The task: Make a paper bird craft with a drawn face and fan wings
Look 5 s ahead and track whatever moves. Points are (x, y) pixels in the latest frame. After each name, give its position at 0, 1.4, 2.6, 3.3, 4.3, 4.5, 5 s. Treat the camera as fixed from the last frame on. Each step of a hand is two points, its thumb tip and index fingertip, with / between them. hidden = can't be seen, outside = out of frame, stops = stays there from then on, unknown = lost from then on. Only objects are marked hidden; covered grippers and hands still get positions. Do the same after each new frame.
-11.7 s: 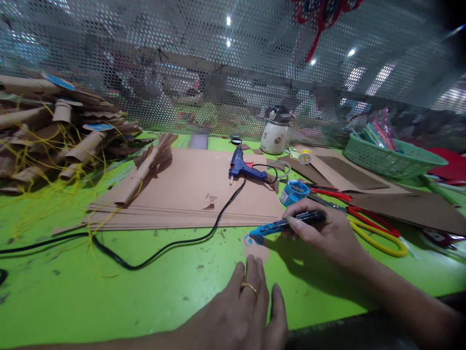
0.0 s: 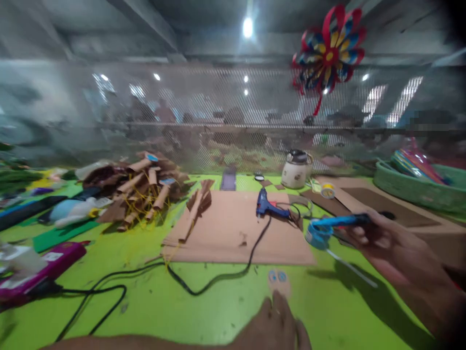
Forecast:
black marker pen with blue paint-covered end: (353, 221) (306, 257) (305, 260) (305, 260) (310, 265) stops
left hand: (299, 347)/(300, 327) outside/(306, 327) stops
right hand: (364, 211)/(364, 222) (306, 248)/(306, 255) (305, 253)/(305, 258) (305, 254)/(306, 259) (309, 260)/(310, 267) stops

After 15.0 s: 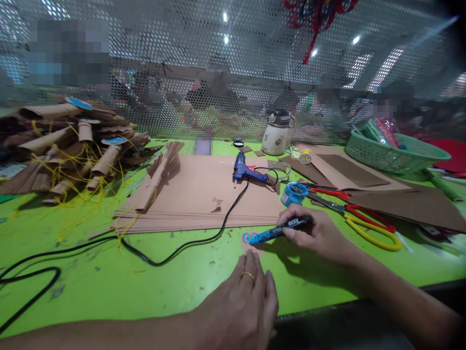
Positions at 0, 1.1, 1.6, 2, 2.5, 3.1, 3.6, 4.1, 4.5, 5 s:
black marker pen with blue paint-covered end: (281, 230) (311, 183) (312, 195) (276, 226) (276, 228) (276, 225) (280, 223) (279, 222) (276, 223) (280, 220)
right hand: (284, 231)/(282, 230) (305, 180)/(307, 183) (317, 187)/(317, 191) (278, 223)/(278, 223) (278, 224)/(278, 225) (277, 222)/(277, 224) (281, 215)/(284, 220) (278, 212)/(284, 219) (274, 213)/(282, 221) (281, 208)/(285, 216)

